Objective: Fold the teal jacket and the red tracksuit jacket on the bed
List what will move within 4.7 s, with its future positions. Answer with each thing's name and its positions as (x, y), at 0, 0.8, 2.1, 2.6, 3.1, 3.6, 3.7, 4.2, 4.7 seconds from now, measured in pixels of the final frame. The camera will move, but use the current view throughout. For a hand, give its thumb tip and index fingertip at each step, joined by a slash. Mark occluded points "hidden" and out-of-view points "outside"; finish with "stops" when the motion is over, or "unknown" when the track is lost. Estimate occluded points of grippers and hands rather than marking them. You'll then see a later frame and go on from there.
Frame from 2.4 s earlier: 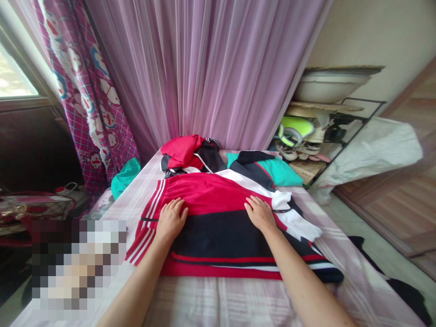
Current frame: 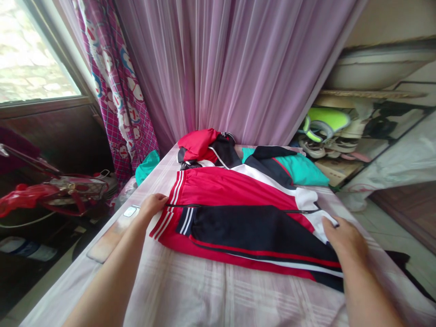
red and navy tracksuit jacket with white collar: (242, 216) (243, 215) (241, 216) (240, 215) (235, 211) (231, 210) (233, 210) (236, 213) (240, 213)
left hand: (167, 197)/(167, 202) (175, 199)/(169, 203) (170, 196)/(167, 200) (182, 183)/(177, 186) (182, 178)/(178, 182) (185, 170)/(182, 174) (184, 170)/(179, 175) (182, 174)/(175, 172) (174, 203)/(170, 194)
right hand: (326, 215)/(329, 218) (323, 215)/(327, 218) (324, 213)/(330, 218) (315, 208)/(320, 213) (312, 204)/(313, 206) (309, 191)/(311, 196) (314, 191)/(315, 195) (304, 198)/(304, 191) (303, 210)/(304, 201)

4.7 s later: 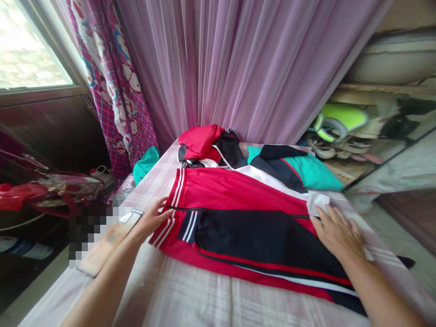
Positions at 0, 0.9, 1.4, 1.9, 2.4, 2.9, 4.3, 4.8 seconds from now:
left hand: (174, 208)/(169, 197) (167, 212)/(168, 200) (193, 205)/(192, 199) (193, 205)/(192, 199) (193, 205)/(193, 200) (194, 205)/(193, 201) (194, 205)/(194, 202) (189, 218)/(185, 216)
right hand: (313, 217)/(314, 208) (335, 214)/(333, 209) (302, 192)/(303, 192) (307, 188)/(309, 188) (313, 193)/(305, 190) (362, 233)/(352, 233) (340, 256)/(342, 266) (314, 241)/(315, 240)

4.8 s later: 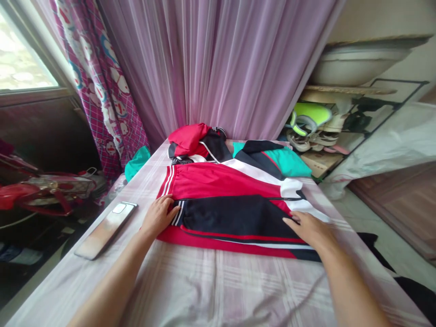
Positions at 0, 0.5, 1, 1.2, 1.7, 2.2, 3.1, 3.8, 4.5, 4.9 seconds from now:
red and navy tracksuit jacket with white collar: (233, 202) (233, 201) (229, 202) (230, 202) (232, 203) (233, 213) (221, 209) (226, 209) (225, 223) (225, 222)
left hand: (179, 206)/(175, 206) (175, 208)/(172, 209) (194, 217)/(194, 203) (190, 215)/(191, 201) (163, 205)/(167, 197) (153, 207)/(159, 201) (183, 175)/(187, 170) (175, 171)/(175, 172) (171, 186)/(174, 186) (175, 183)/(175, 184)
right hand: (287, 218)/(289, 218) (285, 211)/(284, 212) (258, 215)/(256, 204) (274, 210)/(272, 200) (295, 205)/(295, 206) (306, 219)/(305, 221) (262, 155)/(259, 148) (282, 153)/(284, 158) (279, 182)/(276, 180) (299, 191)/(296, 185)

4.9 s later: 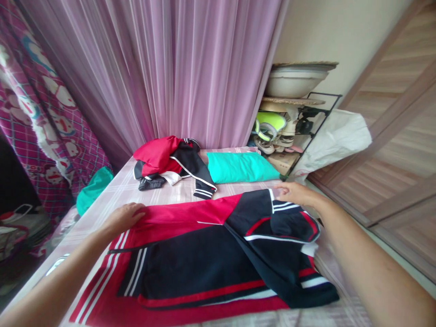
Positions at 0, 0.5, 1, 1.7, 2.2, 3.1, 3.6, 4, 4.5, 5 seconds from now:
red and navy tracksuit jacket with white collar: (208, 249) (207, 250) (208, 251) (212, 249) (209, 248) (222, 261) (214, 249) stops
left hand: (145, 212)/(147, 212) (142, 208)/(144, 208) (142, 207)/(143, 203) (155, 217)/(153, 205) (155, 219)/(154, 207) (197, 206)/(194, 188) (143, 226)/(142, 226) (147, 230)/(143, 229) (145, 212)/(141, 204) (157, 213)/(156, 203)
right hand: (275, 199)/(270, 192) (266, 194)/(270, 201) (263, 190)/(263, 193) (252, 200)/(246, 196) (290, 223)/(290, 222) (208, 182)/(206, 181) (262, 223)/(255, 217) (261, 218)/(262, 220) (253, 205)/(250, 203) (196, 213)/(193, 203)

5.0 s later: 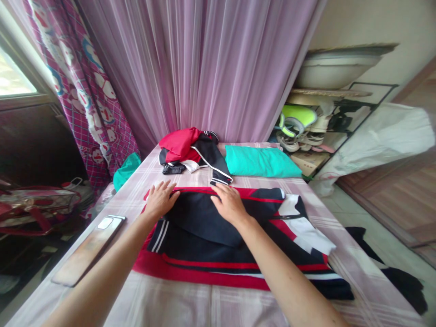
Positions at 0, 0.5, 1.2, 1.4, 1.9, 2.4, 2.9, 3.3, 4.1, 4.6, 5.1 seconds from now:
red and navy tracksuit jacket with white collar: (228, 233) (219, 231) (217, 229) (217, 230) (217, 230) (217, 230) (217, 230) (214, 230) (219, 218) (214, 208) (227, 202)
left hand: (177, 194)/(176, 185) (188, 199)/(185, 189) (185, 197)/(183, 190) (184, 197)/(183, 191) (185, 197)/(183, 191) (185, 197)/(182, 190) (184, 197)/(181, 190) (184, 196)/(181, 189) (172, 190)/(167, 189) (160, 192)/(157, 190) (156, 197)/(151, 199)
right hand: (212, 196)/(209, 188) (234, 198)/(236, 190) (244, 182)/(244, 182) (229, 176)/(234, 179) (225, 141)/(226, 142) (229, 186)/(228, 182) (266, 192)/(267, 187) (279, 194)/(285, 191) (276, 166)/(277, 165) (247, 189)/(242, 187) (196, 230)/(190, 220)

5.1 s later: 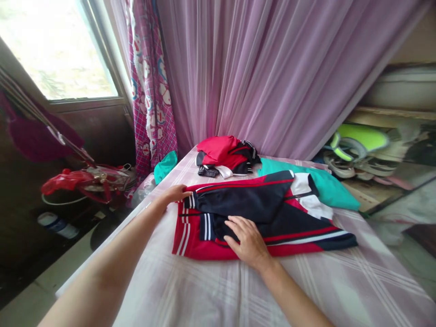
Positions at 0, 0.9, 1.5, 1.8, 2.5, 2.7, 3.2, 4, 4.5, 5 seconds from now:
red and navy tracksuit jacket with white collar: (259, 214) (255, 212) (274, 212) (277, 214) (263, 215) (247, 228) (247, 230) (247, 238) (249, 222) (251, 222)
left hand: (191, 193)/(186, 194) (188, 192)/(188, 186) (225, 172)/(225, 168) (257, 177)/(253, 175) (225, 193)/(217, 196) (210, 221)/(201, 224) (221, 209)/(213, 210) (229, 217)/(223, 215) (225, 200)/(216, 197) (227, 200)/(220, 201)
right hand: (228, 234)/(223, 222) (191, 247)/(190, 247) (250, 234)/(249, 236) (280, 240)/(280, 247) (292, 236)/(292, 243) (290, 235)/(292, 243) (285, 229)/(286, 245) (282, 243)/(290, 251) (284, 223)/(295, 224) (290, 217)/(298, 216)

